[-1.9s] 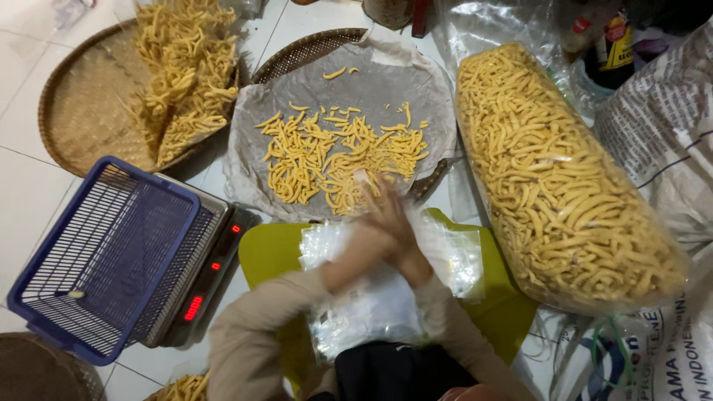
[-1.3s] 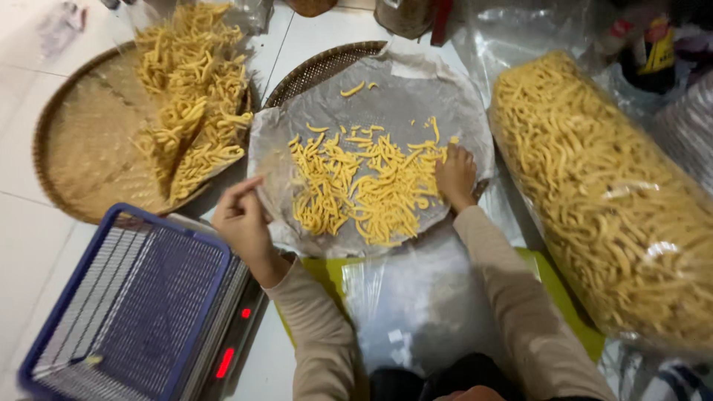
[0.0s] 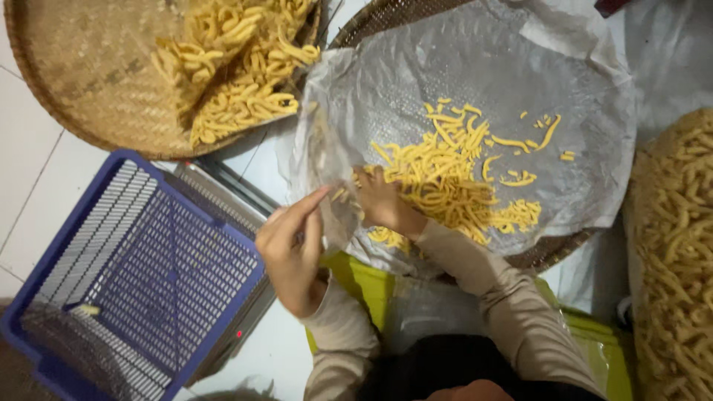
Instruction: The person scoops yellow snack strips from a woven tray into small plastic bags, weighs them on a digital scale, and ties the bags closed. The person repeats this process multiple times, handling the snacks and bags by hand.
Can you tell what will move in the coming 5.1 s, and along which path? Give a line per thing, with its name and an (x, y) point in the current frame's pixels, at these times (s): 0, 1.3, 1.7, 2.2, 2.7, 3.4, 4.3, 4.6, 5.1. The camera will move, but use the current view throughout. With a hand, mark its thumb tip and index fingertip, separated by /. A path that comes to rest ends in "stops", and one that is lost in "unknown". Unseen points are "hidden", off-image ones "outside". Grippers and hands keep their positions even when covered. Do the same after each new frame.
small clear plastic snack bag: (331, 184) (423, 185) (392, 194) (395, 218) (424, 229) (409, 213) (423, 235) (434, 241) (435, 220)
pile of loose yellow snack strips: (446, 184) (433, 246) (443, 198) (454, 215) (448, 272) (449, 226) (451, 230) (459, 284) (453, 274)
left hand: (313, 208)/(318, 186) (405, 177)/(417, 156) (371, 179)/(384, 169) (385, 181)/(395, 174) (417, 209)/(409, 166) (399, 211)/(407, 174) (414, 247)/(403, 214) (421, 257)/(421, 246) (414, 239)/(410, 230)
right hand: (361, 224)/(341, 178) (493, 165)/(503, 134) (471, 123)/(491, 103) (402, 211)/(406, 181) (477, 191)/(477, 155) (446, 216)/(462, 180) (469, 206)/(474, 176) (461, 227)/(478, 180) (492, 200)/(499, 174)

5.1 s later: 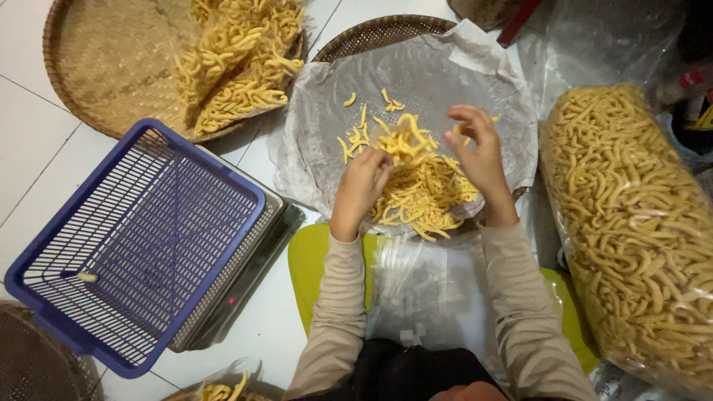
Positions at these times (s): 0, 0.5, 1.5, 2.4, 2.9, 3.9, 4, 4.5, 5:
small clear plastic snack bag: (405, 150) (359, 118) (312, 92) (391, 123) (392, 162) (411, 150) (411, 146) (408, 151) (422, 162)
pile of loose yellow snack strips: (423, 195) (400, 189) (384, 178) (421, 194) (417, 198) (434, 200) (426, 198) (418, 196) (430, 206)
left hand: (391, 169)/(387, 162) (345, 139)/(341, 133) (305, 115)/(302, 112) (370, 135)/(367, 130) (383, 144)/(380, 139) (397, 154)/(398, 147) (395, 149)/(396, 142) (391, 155)/(390, 146) (415, 173)/(416, 164)
right hand: (446, 141)/(449, 121) (404, 179)/(411, 159) (361, 107)/(365, 86) (381, 225)/(365, 194) (412, 191)/(407, 170) (461, 154)/(462, 144) (436, 191)/(442, 171) (433, 193)/(435, 171) (428, 163)/(425, 133)

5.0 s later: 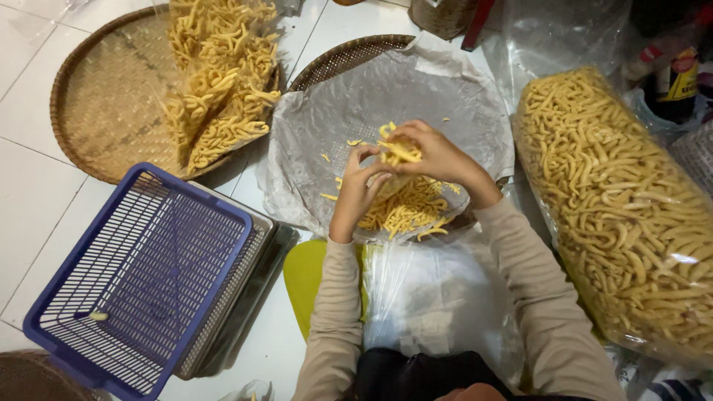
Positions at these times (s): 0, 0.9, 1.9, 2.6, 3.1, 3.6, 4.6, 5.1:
small clear plastic snack bag: (394, 165) (375, 177) (358, 176) (399, 199) (393, 206) (362, 194) (181, 249) (186, 263)
pile of loose yellow snack strips: (407, 206) (382, 197) stops
left hand: (389, 177)/(389, 168) (365, 179)/(364, 169) (356, 162)/(351, 156) (401, 201)/(396, 193) (390, 213)/(383, 206) (348, 200)/(348, 187) (181, 271)/(168, 265) (285, 256)/(282, 254)
right hand: (400, 165)/(392, 138) (468, 215)/(467, 211) (460, 217)/(459, 212) (426, 191)/(428, 169) (411, 194)/(406, 184) (431, 204)/(429, 192) (444, 214)/(442, 208) (440, 208)/(437, 203)

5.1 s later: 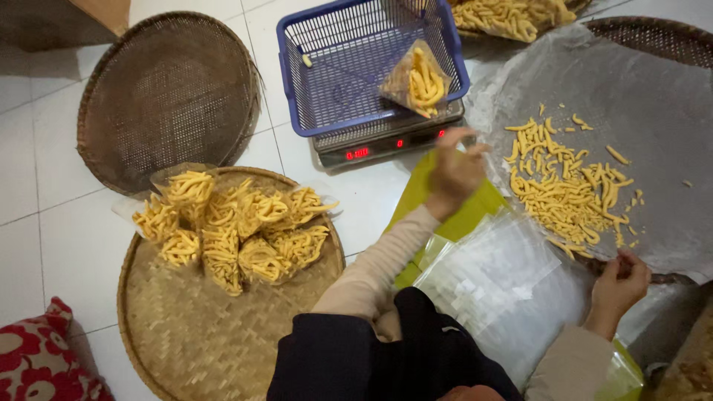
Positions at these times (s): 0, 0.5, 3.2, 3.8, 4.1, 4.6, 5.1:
small clear plastic snack bag: (418, 80) (418, 80) outside hidden hidden hidden hidden
left hand: (479, 152)/(483, 147) (525, 153)/(525, 145) outside (514, 232)/(530, 219) (524, 222)/(538, 215) (469, 156)/(466, 155) (510, 294)/(513, 295)
right hand: (617, 258)/(621, 252) (617, 268)/(621, 260) (604, 256)/(609, 250) (610, 252)/(612, 249) (589, 253)/(591, 247) (574, 247)/(578, 237) (635, 306)/(639, 300)

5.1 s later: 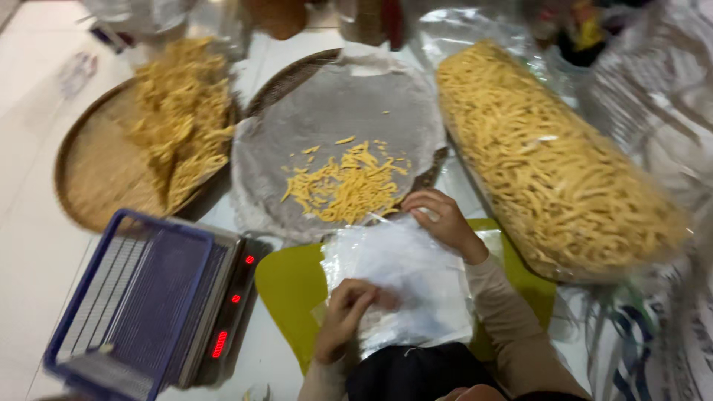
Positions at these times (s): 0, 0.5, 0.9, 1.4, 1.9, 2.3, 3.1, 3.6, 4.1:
large clear bag of yellow snacks: (548, 167) (548, 167) (521, 164) (471, 179) (480, 198) (490, 210) (487, 221) stops
green plastic tie string: (624, 329) (624, 329) (621, 285) (459, 313) (448, 352) (449, 368) (433, 358) (466, 366) (523, 367)
left hand: (373, 294)/(375, 291) (333, 286)/(337, 274) (364, 269)/(365, 259) (445, 300)/(452, 291) (454, 312)/(461, 299) (460, 325)/(472, 314) (456, 322)/(455, 313) (452, 322)/(464, 330) (457, 321)/(457, 309)
right hand: (411, 212)/(407, 207) (665, 311)/(699, 308) (615, 266)/(613, 269) (479, 333)/(483, 307) (485, 342)/(485, 327) (479, 330)/(483, 316) (467, 341)/(474, 331) (467, 346)/(472, 338) (479, 344)/(482, 335)

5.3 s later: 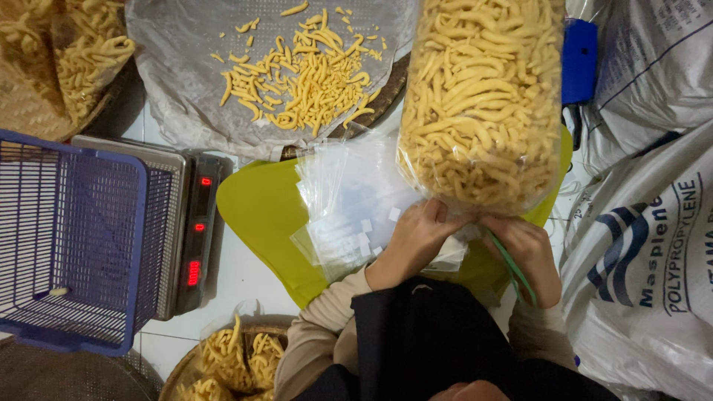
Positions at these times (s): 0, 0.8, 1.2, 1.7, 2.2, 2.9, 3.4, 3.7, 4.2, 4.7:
large clear bag of yellow snacks: (483, 89) (485, 91) (479, 89) (478, 85) (476, 81) (474, 85) (479, 87) (477, 88) (491, 76) (486, 69)
green plastic tie string: (509, 262) (500, 263) (489, 247) (476, 228) (471, 225) (449, 228) (449, 217) (401, 208) hidden hidden
left hand: (448, 226)/(477, 212) (456, 232)/(480, 218) (448, 232)/(472, 213) (459, 234)/(471, 214) (459, 235)/(459, 222) (447, 237)/(437, 230) (432, 218)/(436, 212) (379, 189)/(384, 195) (488, 280)/(496, 283) (437, 238)/(444, 234)
right hand: (485, 237)/(483, 219) (488, 229)/(487, 221) (484, 226)/(485, 220) (479, 220)/(483, 221) (482, 219)/(480, 220) (476, 230)/(472, 224) (478, 227)/(474, 223) (477, 221)/(474, 219) (475, 232)/(470, 237) (467, 248)/(465, 241)

